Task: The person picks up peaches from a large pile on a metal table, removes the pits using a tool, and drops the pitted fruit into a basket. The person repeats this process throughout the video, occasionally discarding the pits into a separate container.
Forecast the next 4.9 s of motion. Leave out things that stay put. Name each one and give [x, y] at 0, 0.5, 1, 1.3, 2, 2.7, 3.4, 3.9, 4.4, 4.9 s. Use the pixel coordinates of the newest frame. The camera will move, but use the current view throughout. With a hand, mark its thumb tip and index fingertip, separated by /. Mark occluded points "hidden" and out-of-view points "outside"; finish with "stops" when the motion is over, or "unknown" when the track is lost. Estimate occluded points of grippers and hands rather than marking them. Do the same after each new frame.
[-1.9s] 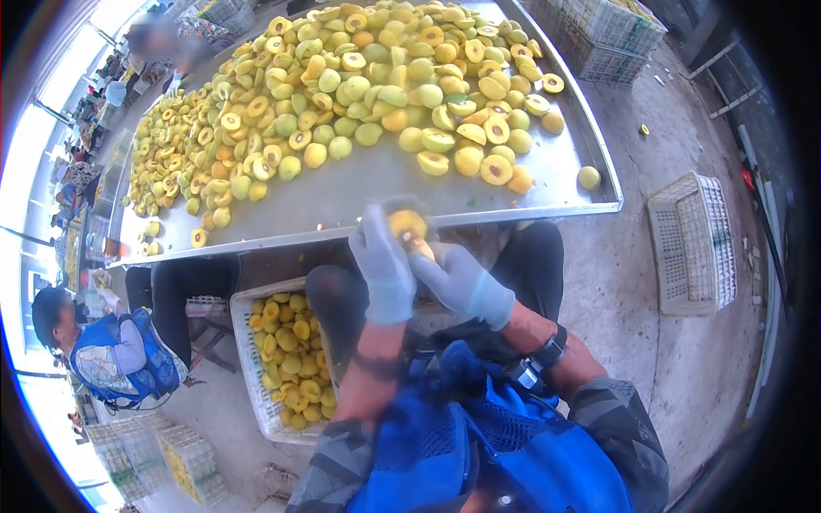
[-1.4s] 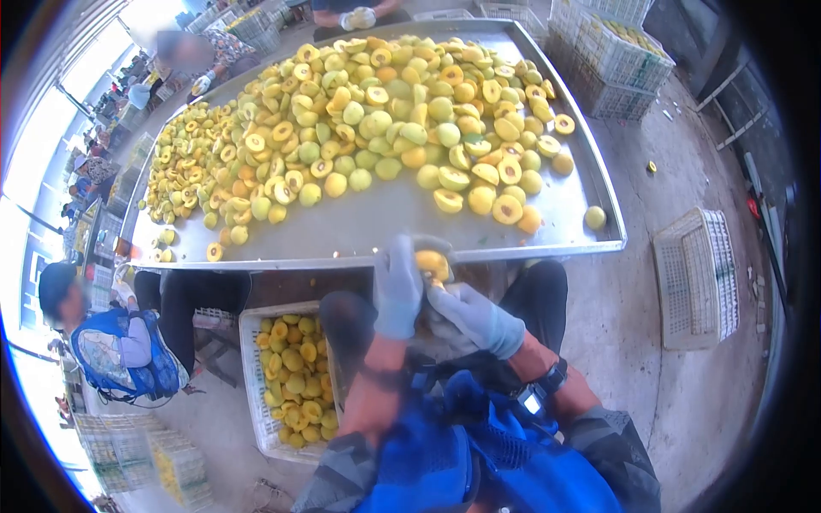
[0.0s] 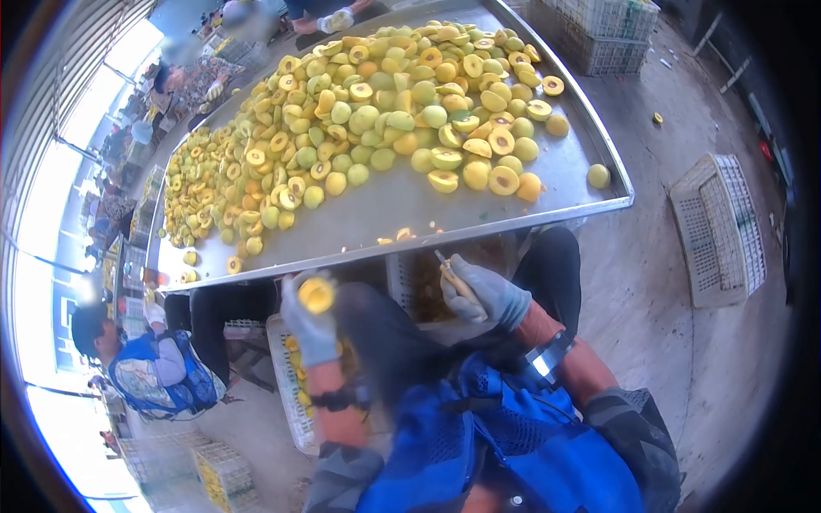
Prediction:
wooden-handled pitting knife: [454, 278] [459, 269] [462, 249] [464, 238] [445, 237] [438, 240] [437, 252] [439, 251] [441, 259] [445, 260]
yellow peach half: [443, 181] [443, 181] [446, 186] [429, 194] [422, 224] [423, 229] [423, 234] [422, 244] [432, 244] [441, 245]
left hand: [302, 278]/[314, 272] [347, 250]/[344, 243] [443, 181]/[435, 182] [422, 194]/[423, 188] [401, 222]/[414, 212] [412, 222]/[422, 219] [403, 223]/[418, 219] [403, 228]/[427, 222] [407, 224]/[436, 227] [421, 218]/[450, 233]
right hand: [458, 254]/[453, 294] [456, 249]/[447, 279] [463, 243]/[450, 268] [466, 238]/[449, 254] [442, 245]/[441, 239] [436, 247]/[438, 252] [432, 255]/[431, 264] [441, 251]/[442, 287] [442, 262]/[442, 300] [449, 257]/[449, 296]

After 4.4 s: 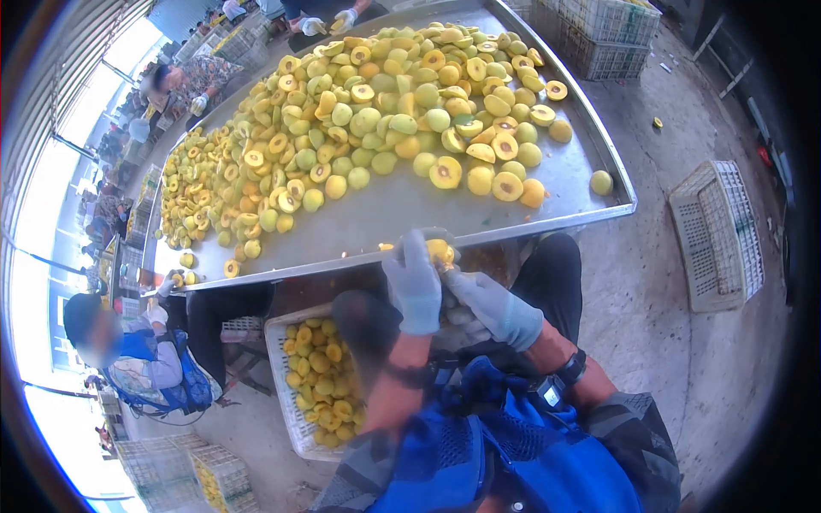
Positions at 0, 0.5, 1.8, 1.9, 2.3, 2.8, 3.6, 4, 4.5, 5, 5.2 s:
wooden-handled pitting knife: [448, 268] [452, 270] [448, 267] [448, 265] hidden hidden [445, 306] [432, 310] [408, 294] [446, 295] [458, 294]
yellow peach half: [439, 253] [452, 253] [445, 249] [441, 246] [433, 243] [431, 267] hidden hidden hidden hidden hidden
small yellow peach scrap: hidden hidden hidden hidden hidden hidden [425, 282] [414, 289] [403, 283] [436, 290] [449, 287]
left hand: [413, 232]/[442, 235] [428, 226]/[457, 242] [433, 224]/[460, 244] [427, 221]/[455, 241] [419, 218]/[441, 232] [418, 224]/[428, 239] [296, 427]/[301, 426] [315, 428]/[311, 433] [277, 396]/[274, 391] [441, 295]/[440, 275] [452, 285]/[451, 273]
right hand: [448, 271]/[448, 309] [456, 267]/[455, 306] [451, 269]/[450, 299] [446, 273]/[439, 293] [441, 268]/[440, 277] [439, 275]/[446, 282] [431, 289]/[432, 297] [419, 297]/[423, 302] [408, 296]/[410, 300] [445, 303]/[452, 298] [459, 300]/[465, 300]

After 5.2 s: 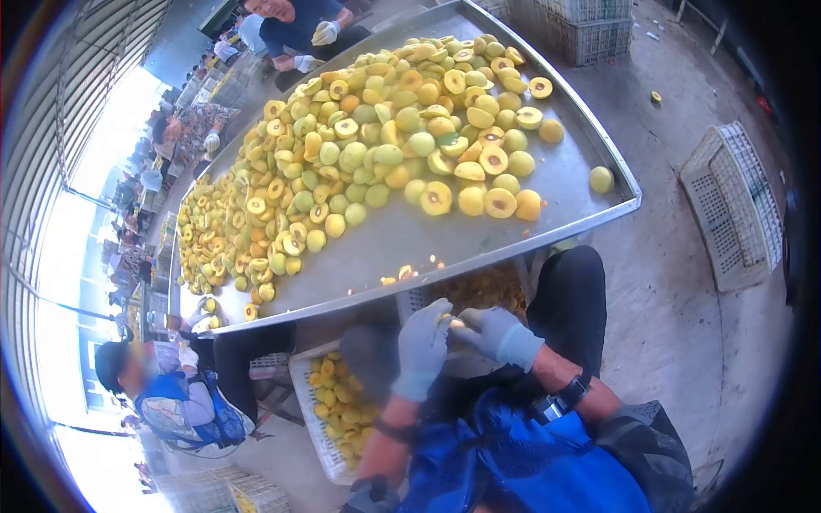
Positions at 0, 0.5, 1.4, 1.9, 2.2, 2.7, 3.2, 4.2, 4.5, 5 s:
wooden-handled pitting knife: [457, 323] [485, 295] [500, 287] [470, 283] [454, 298] [454, 301] [469, 295] [456, 308] stops
yellow-green peach half: [435, 198] [435, 198] [435, 213] [442, 300] [430, 313] [426, 308] [445, 304] [426, 301] stops
left hand: [446, 317]/[444, 305] [423, 238]/[409, 234] [443, 213]/[425, 208] [446, 300]/[448, 277] [415, 306]/[429, 281] [405, 301]/[416, 278] [425, 302]/[440, 290] [428, 295]/[419, 279] [400, 290]/[413, 275] [403, 287]/[416, 270]
right hand: [457, 330]/[465, 327] [485, 303]/[490, 301] [488, 296]/[484, 288] [456, 294]/[458, 277] [438, 305]/[439, 287] [442, 306]/[442, 289] [456, 303]/[458, 293] [454, 325]/[459, 305] [447, 322]/[457, 314] [443, 314]/[456, 307]

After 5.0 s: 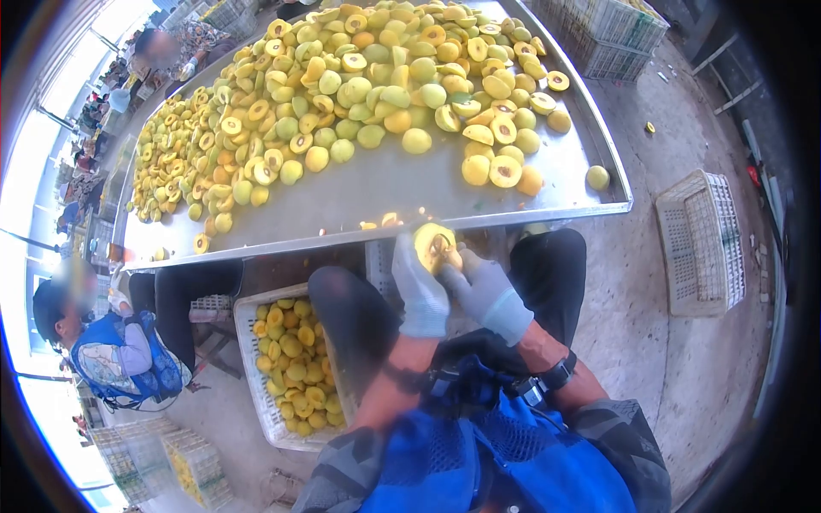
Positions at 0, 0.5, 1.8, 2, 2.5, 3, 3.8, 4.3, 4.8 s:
wooden-handled pitting knife: [452, 258] [451, 248] [466, 264] [473, 266] [475, 278] [474, 286] [460, 266] [471, 252] [503, 241]
yellow-green peach half: [434, 246] [435, 229] [464, 238] [474, 240] [485, 251] [489, 265] [250, 354] hidden hidden
left hand: [406, 229]/[420, 214] [398, 214]/[427, 207] [447, 216]/[463, 215] [455, 219]/[476, 220] [474, 224]/[494, 233] [485, 236]/[501, 248] [231, 344]/[236, 337] [394, 214]/[391, 187] [479, 179]/[469, 159]
right hand: [443, 267]/[452, 263] [441, 256]/[446, 261] [461, 272]/[455, 300] [467, 269]/[473, 303] [484, 273]/[487, 302] [486, 280]/[489, 311] [463, 253]/[458, 287] [473, 239]/[461, 268] [507, 229]/[487, 253]

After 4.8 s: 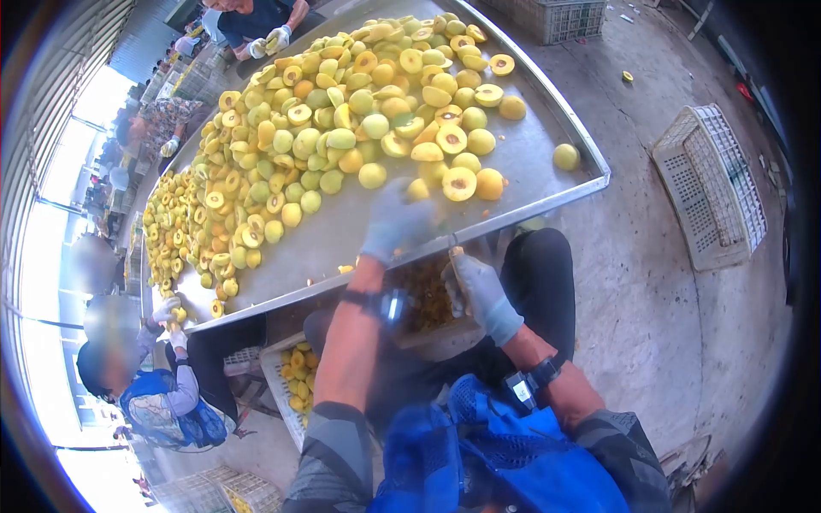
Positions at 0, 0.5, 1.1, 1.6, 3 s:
wooden-handled pitting knife: [458, 263] [410, 282] [406, 287] [404, 296] [424, 305]
yellow peach half: [417, 191] [369, 266] [385, 279] [386, 283] [273, 345]
left hand: [427, 203]/[417, 184] [369, 273]/[375, 242] [374, 269]/[390, 253] [341, 263]/[390, 249] [249, 331]/[267, 322]
right hand: [458, 251]/[447, 278] [412, 291]/[411, 299] [400, 299]/[414, 299] [398, 303]/[408, 313] [421, 286]/[427, 325]

